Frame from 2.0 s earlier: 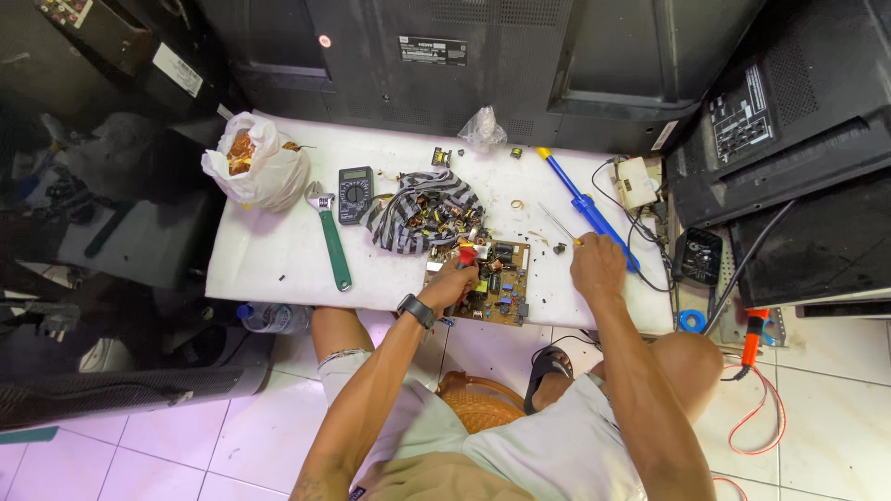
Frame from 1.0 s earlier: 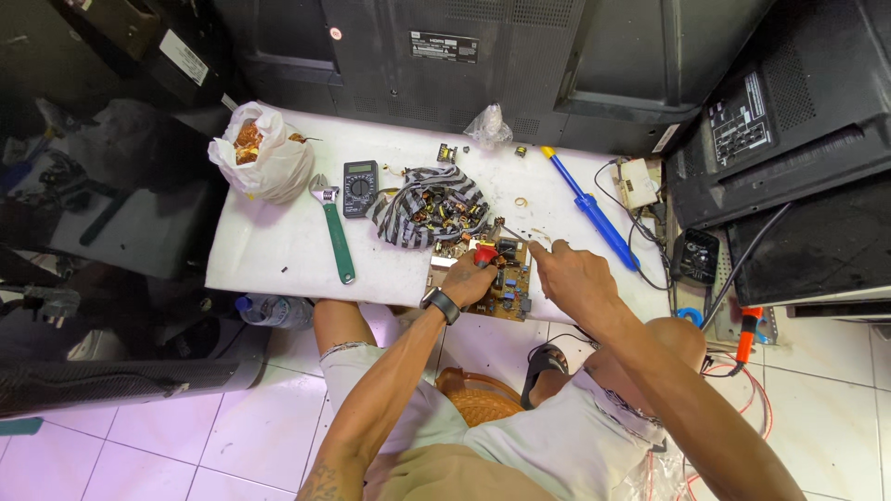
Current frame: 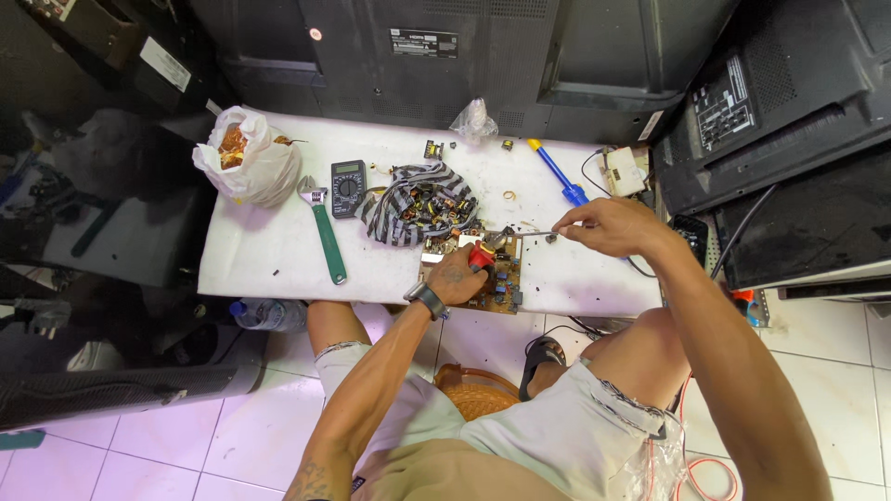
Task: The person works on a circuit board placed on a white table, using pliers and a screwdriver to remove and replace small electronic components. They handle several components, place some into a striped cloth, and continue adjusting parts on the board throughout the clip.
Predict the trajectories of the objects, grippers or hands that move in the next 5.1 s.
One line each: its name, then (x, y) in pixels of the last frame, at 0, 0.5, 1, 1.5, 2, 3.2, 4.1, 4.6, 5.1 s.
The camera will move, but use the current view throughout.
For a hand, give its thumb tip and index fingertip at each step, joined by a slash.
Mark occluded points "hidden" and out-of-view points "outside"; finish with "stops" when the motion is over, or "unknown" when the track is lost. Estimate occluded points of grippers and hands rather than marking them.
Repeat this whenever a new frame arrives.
red-handled pliers: (482, 256) (467, 245) (494, 251) (507, 253) (508, 251) (512, 251) (497, 267) (509, 226) (544, 208)
yellow and black screwdriver: (554, 231) (554, 243) (520, 223) (524, 217) (525, 215) (525, 220) (526, 220) (529, 232) (538, 242)
small dark coil component: (507, 231) (485, 215) (514, 220) (527, 228) (528, 227) (539, 230) (547, 171) stops
left hand: (485, 275)/(479, 258) (471, 267)/(473, 260) (499, 273)/(503, 264) (511, 282)/(512, 273) (511, 277)/(512, 259) (516, 269)/(520, 261) (494, 270)/(504, 271) (524, 235)/(507, 237) (424, 231)/(417, 203)
right hand: (563, 231)/(557, 231) (571, 253)/(559, 244) (516, 230)/(521, 211) (536, 220)/(515, 222) (536, 225)/(518, 222) (537, 244)/(528, 230) (523, 224)/(527, 213) (529, 233)/(524, 254) (563, 215)/(553, 237)

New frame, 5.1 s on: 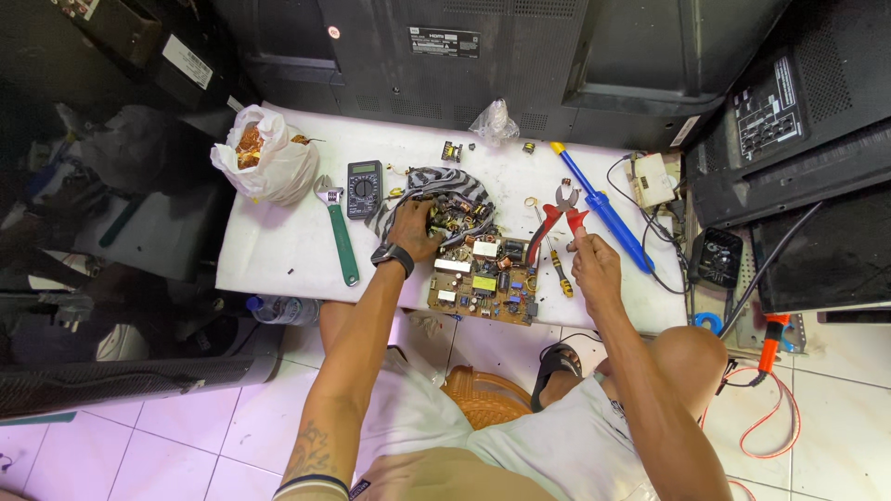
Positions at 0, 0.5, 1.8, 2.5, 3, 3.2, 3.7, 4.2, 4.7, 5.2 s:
left hand: (437, 235)/(432, 206) (419, 210)/(417, 196) (441, 226)/(437, 218) (431, 247)/(418, 204) (407, 246)/(406, 212) (408, 248)/(408, 221) (424, 242)/(415, 200) (426, 207)/(431, 193) (423, 219)/(426, 194) (432, 208)/(431, 189)

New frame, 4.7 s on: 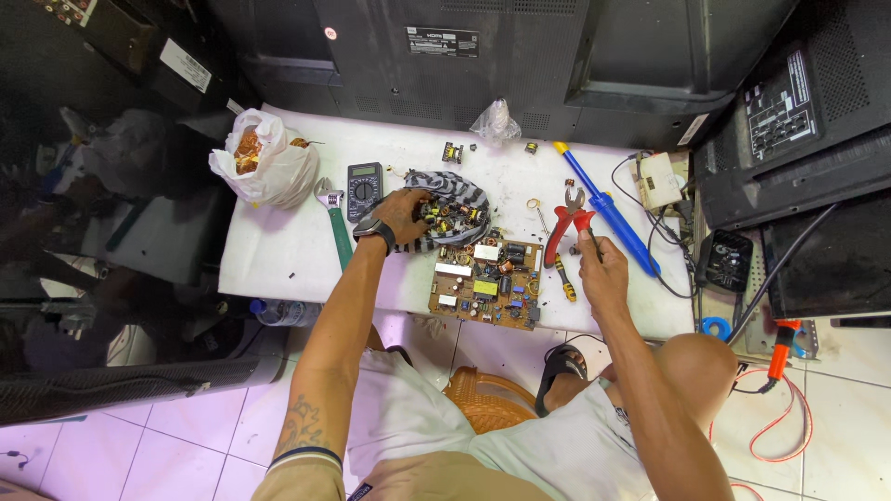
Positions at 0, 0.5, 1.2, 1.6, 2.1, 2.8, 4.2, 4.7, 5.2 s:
red-handled pliers: (572, 220) (565, 220) (530, 246) (529, 247) (559, 220) (570, 217) (569, 218) (568, 217) (576, 219)
small yellowish transformer: hidden (430, 209) (472, 223) (489, 227) (522, 251) (527, 243) hidden hidden hidden
left hand: (423, 223)/(425, 197) (431, 213)/(430, 193) (476, 236)/(469, 212) (490, 243)/(484, 214) (515, 259)/(521, 236) (520, 253)/(519, 231) (433, 229)/(426, 203) (454, 255)/(433, 197) (442, 229)/(450, 217)
right hand: (583, 232)/(575, 248) (578, 231)/(569, 249) (530, 260)/(542, 263) (528, 264)/(538, 263) (533, 251)/(554, 249) (545, 248)/(564, 244) (558, 245)/(568, 241) (556, 243)/(567, 239) (565, 243)/(575, 238)

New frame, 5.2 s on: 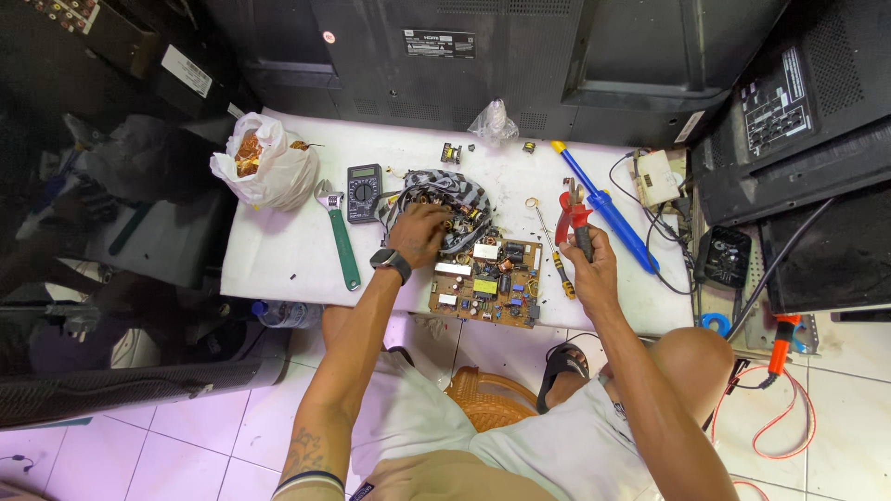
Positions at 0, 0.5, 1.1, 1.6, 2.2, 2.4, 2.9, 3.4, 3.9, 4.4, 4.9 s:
red-handled pliers: (574, 217) (584, 221) (583, 223) (574, 225) (524, 257) (525, 262) (534, 252) (537, 249) (539, 248) (531, 252) (517, 256)
small copper coil component: hidden hidden hidden (434, 214) (492, 230) (504, 231) (513, 226) (518, 226) (522, 226) (513, 228) (502, 235)
left hand: (442, 229)/(450, 217) (441, 227)/(440, 204) (434, 225)/(444, 218) (436, 214)/(437, 207) (480, 232)/(490, 218) (495, 232)/(502, 217) (506, 229)/(509, 216) (512, 231)/(515, 218) (518, 229)/(521, 217) (500, 224)/(514, 235) (492, 230)/(499, 240)
right hand: (564, 241)/(573, 236) (573, 245)/(582, 240) (573, 248)/(582, 242) (568, 251)/(576, 250) (536, 295)/(534, 279) (529, 303)/(525, 283) (529, 299)/(519, 257) (533, 293)/(523, 246) (536, 286)/(529, 251) (528, 290)/(532, 245) (517, 291)/(519, 257)

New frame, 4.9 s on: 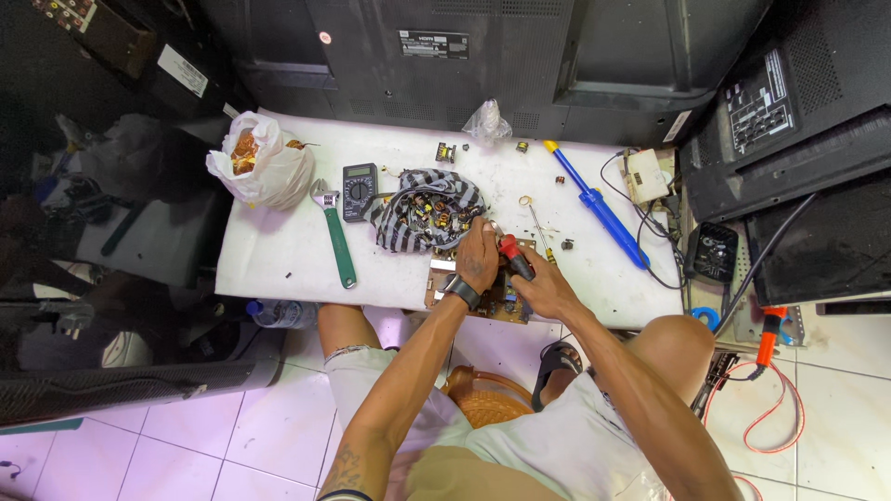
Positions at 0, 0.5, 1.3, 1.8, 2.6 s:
red-handled pliers: (511, 250) (514, 243) (539, 227) (540, 228) (544, 232)
left hand: (486, 225)/(493, 235) (483, 220)/(498, 229) (419, 225)/(420, 215) (431, 229)/(426, 211) (429, 220)/(426, 201)
right hand: (512, 284)/(513, 252) (515, 281)/(520, 239) (545, 259)/(537, 238) (545, 259)/(540, 236) (550, 263)/(544, 241)

